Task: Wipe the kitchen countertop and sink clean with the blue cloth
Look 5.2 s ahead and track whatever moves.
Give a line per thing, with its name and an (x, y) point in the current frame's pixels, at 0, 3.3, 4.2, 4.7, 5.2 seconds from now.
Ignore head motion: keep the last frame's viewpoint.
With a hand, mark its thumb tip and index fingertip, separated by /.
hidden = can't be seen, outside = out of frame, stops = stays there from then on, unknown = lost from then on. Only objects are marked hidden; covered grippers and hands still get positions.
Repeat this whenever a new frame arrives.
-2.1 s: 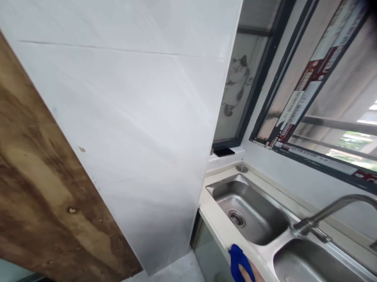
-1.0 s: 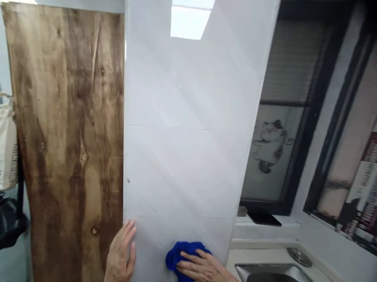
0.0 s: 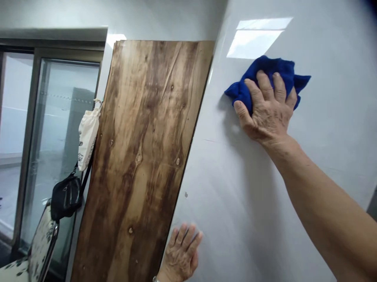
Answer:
blue cloth: (267, 81) outside (280, 266) outside (326, 244)
right hand: (237, 105)/(250, 82) outside outside/(264, 272) outside (311, 262)/(317, 241)

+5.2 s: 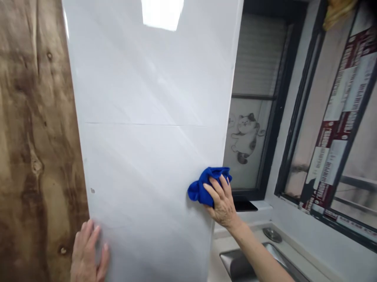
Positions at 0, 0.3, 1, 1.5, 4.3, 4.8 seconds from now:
blue cloth: (209, 185) (215, 125) outside (77, 49) (144, 242) outside
left hand: (107, 244)/(97, 230) (126, 216)/(121, 202) (128, 220)/(122, 205) (128, 223)/(123, 206) unknown
right hand: (204, 201)/(203, 186) (206, 145)/(215, 123) (163, 10)/outside (69, 88)/(62, 50) (140, 265)/(130, 254) outside

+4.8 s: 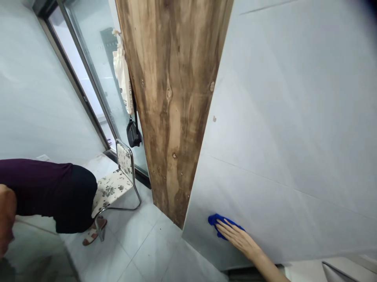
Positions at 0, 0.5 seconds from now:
blue cloth: (224, 225) (266, 222)
right hand: (233, 236)/(215, 229) (277, 241)/(250, 226)

